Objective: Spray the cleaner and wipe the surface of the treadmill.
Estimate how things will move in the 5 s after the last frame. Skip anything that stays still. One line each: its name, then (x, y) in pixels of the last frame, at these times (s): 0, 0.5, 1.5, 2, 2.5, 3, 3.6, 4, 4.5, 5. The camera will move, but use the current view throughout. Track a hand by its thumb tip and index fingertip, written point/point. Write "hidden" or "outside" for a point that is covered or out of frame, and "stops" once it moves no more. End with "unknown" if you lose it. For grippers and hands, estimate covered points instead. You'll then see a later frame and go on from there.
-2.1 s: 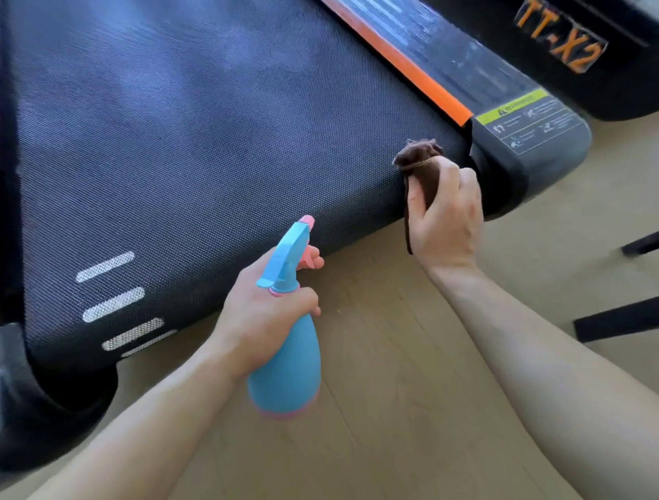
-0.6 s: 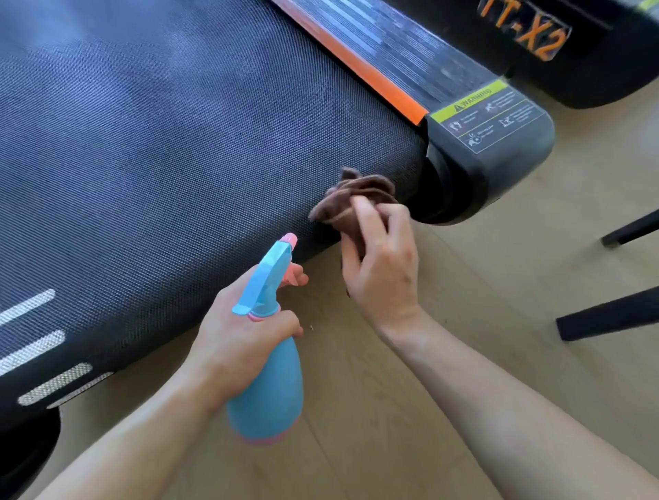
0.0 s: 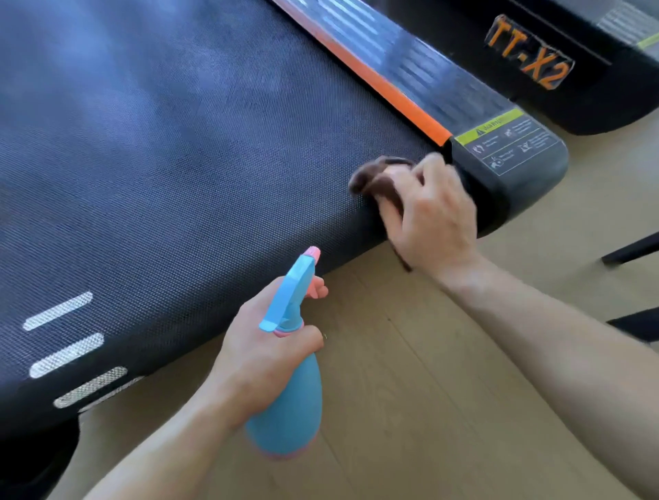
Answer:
blue spray bottle with pink nozzle: (289, 377) (270, 388) (276, 377) (231, 424) (207, 478) outside outside outside outside outside
brown towel: (379, 183) (408, 165) (420, 185) (373, 210) (350, 218) (366, 363) (328, 217) (298, 241) (226, 272) (210, 279)
right hand: (379, 186)/(393, 174) (404, 165)/(417, 159) (420, 197)/(431, 177) (365, 217)/(381, 204) (346, 230)/(363, 216) (357, 363)/(363, 345) (314, 230)/(332, 208) (301, 256)/(307, 227) (240, 283)/(239, 261) (226, 291)/(216, 263)

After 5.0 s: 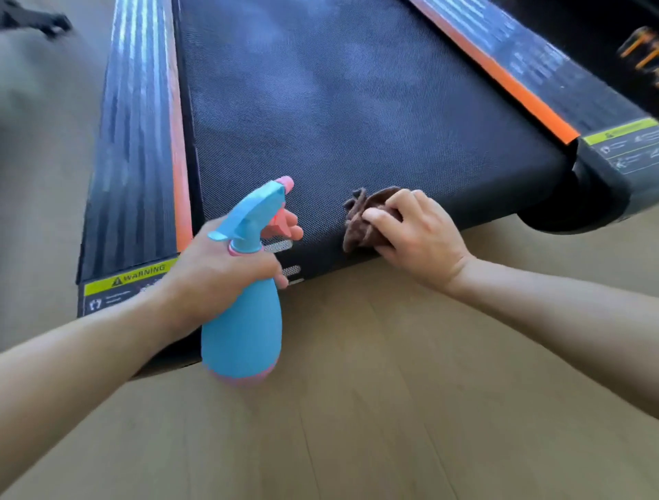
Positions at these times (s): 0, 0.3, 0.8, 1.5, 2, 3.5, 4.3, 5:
blue spray bottle with pink nozzle: (247, 299) (223, 314) (209, 415) (208, 446) (168, 485) (192, 485) (232, 438) (329, 371)
brown towel: (364, 219) (303, 236) (295, 243) (277, 268) (246, 283) (310, 275) (367, 224) (471, 172)
left hand: (288, 278)/(296, 237) (248, 292)/(269, 259) (241, 372)/(261, 317) (239, 404)/(250, 339) (206, 438)/(221, 375) (234, 428)/(245, 384) (267, 399)/(279, 350) (360, 340)/(367, 299)
right hand: (374, 230)/(372, 207) (299, 255)/(304, 237) (289, 264)/(297, 246) (291, 278)/(285, 267) (262, 294)/(252, 287) (321, 270)/(315, 275) (362, 232)/(375, 222) (473, 179)/(484, 171)

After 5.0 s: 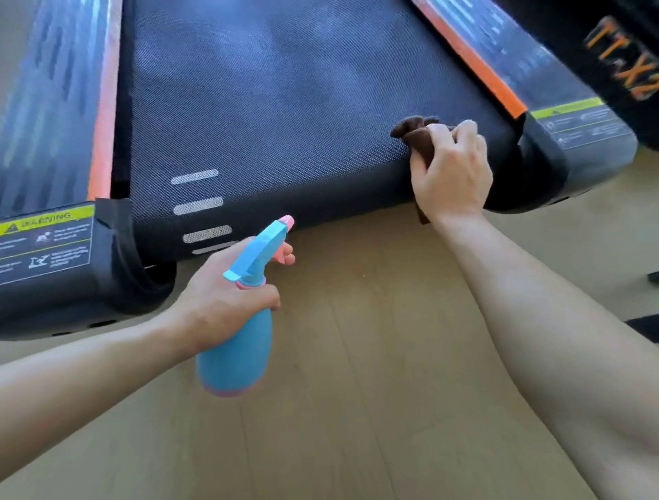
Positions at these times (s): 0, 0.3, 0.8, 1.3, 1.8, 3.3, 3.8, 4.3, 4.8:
blue spray bottle with pink nozzle: (243, 330) (248, 334) (104, 401) (49, 421) (38, 416) (60, 393) (31, 381) outside outside
brown towel: (418, 139) (452, 129) (191, 212) (204, 248) (174, 242) (246, 257) (129, 162) (133, 159) (130, 152)
left hand: (279, 299)/(294, 259) (285, 306)/(304, 257) (152, 362)/(180, 300) (95, 378)/(127, 314) (87, 374)/(121, 307) (107, 350)/(135, 284) (75, 339)/(108, 273) outside/(8, 211) outside
right hand: (418, 146)/(432, 140) (453, 134)/(466, 130) (200, 232)/(208, 215) (221, 251)/(221, 255) (186, 251)/(184, 250) (252, 242)/(251, 249) (125, 162)/(151, 149) (122, 152)/(134, 148) (125, 152)/(148, 153)

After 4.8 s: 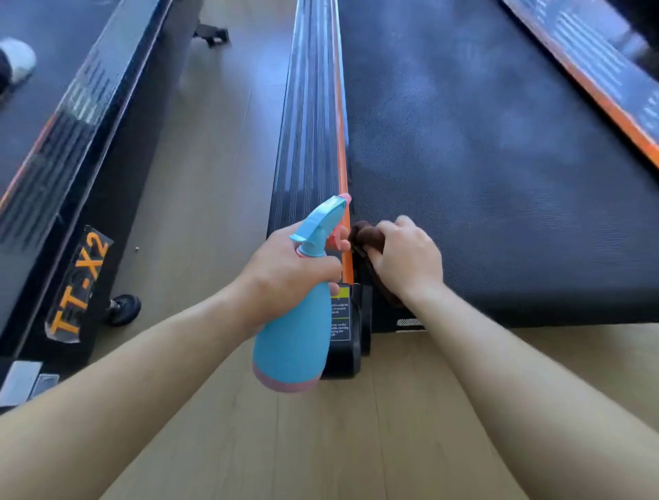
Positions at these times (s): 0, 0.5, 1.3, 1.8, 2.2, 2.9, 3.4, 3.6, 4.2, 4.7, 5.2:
blue spray bottle with pink nozzle: (302, 307) (263, 225) (297, 225) (293, 226) (300, 225) (303, 224) (310, 221) (326, 212) (489, 200) (582, 227) (567, 208)
brown towel: (368, 242) (410, 242) (353, 149) (351, 155) (352, 167) (360, 213) (358, 206) (372, 221) (631, 236) outside outside
left hand: (334, 277)/(348, 249) (302, 201)/(314, 201) (327, 192)/(329, 185) (315, 196)/(321, 180) (327, 192)/(333, 183) (326, 195)/(333, 182) (339, 193)/(345, 186) (363, 185)/(365, 181) (541, 184)/(531, 186) (642, 221)/(635, 218) (628, 200)/(612, 201)
right hand: (367, 243)/(378, 244) (402, 225)/(418, 237) (350, 145)/(361, 145) (353, 154)/(359, 154) (352, 166)/(357, 164) (359, 218)/(363, 210) (359, 210)/(365, 204) (372, 222)/(373, 211) (629, 227)/(640, 239) outside outside

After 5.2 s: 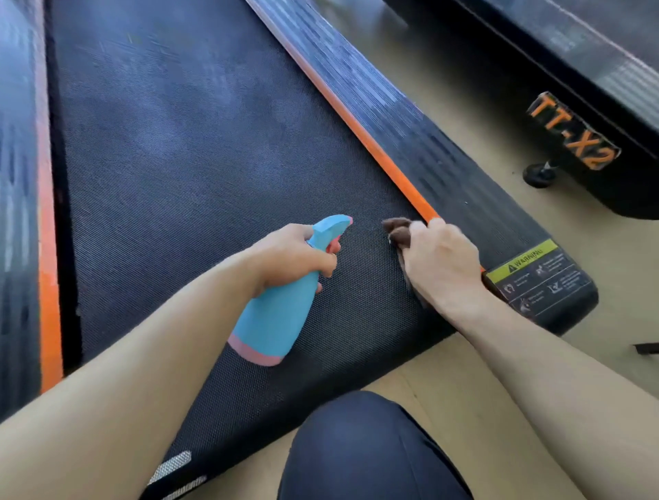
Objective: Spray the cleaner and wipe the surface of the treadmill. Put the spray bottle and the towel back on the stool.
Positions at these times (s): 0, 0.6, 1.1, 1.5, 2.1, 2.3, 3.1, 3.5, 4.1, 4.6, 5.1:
blue spray bottle with pink nozzle: (286, 296) (226, 293) (170, 310) (131, 335) (89, 380) outside hidden hidden hidden hidden hidden
brown towel: (399, 237) (327, 246) (275, 267) (233, 287) (250, 339) (253, 394) outside hidden hidden hidden hidden
left hand: (330, 275)/(337, 260) (271, 268)/(284, 253) (222, 280)/(234, 261) (188, 299)/(207, 274) (166, 331)/(191, 291) (127, 378)/(164, 329) unknown
right hand: (409, 238)/(419, 242) (327, 257)/(341, 247) (275, 276)/(288, 262) (234, 292)/(247, 276) (244, 352)/(260, 335) (236, 387)/(261, 383) outside unknown

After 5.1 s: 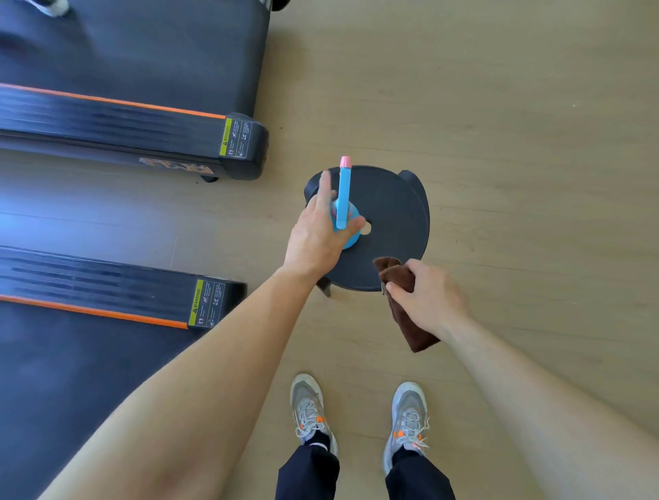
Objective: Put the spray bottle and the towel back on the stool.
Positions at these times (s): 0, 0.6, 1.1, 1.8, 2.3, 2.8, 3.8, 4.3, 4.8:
brown towel: (403, 299) (409, 297) (424, 267) (532, 291) (526, 286) (498, 329) (486, 332) (544, 347) (521, 298)
left hand: (360, 217)/(328, 174) (394, 272)/(383, 258) (406, 247)/(408, 240) (497, 302)/(473, 219) (542, 222)/(512, 219) (493, 341)/(457, 278) (469, 312)/(453, 262) (525, 352)/(521, 290) (492, 286)/(503, 274)
right hand: (390, 279)/(401, 280) (380, 288)/(394, 267) (444, 257)/(436, 243) (527, 238)/(517, 245) (600, 251)/(581, 214) (576, 338)/(546, 305) (565, 336)/(601, 337) (561, 350)/(575, 315) (560, 328)/(576, 284)

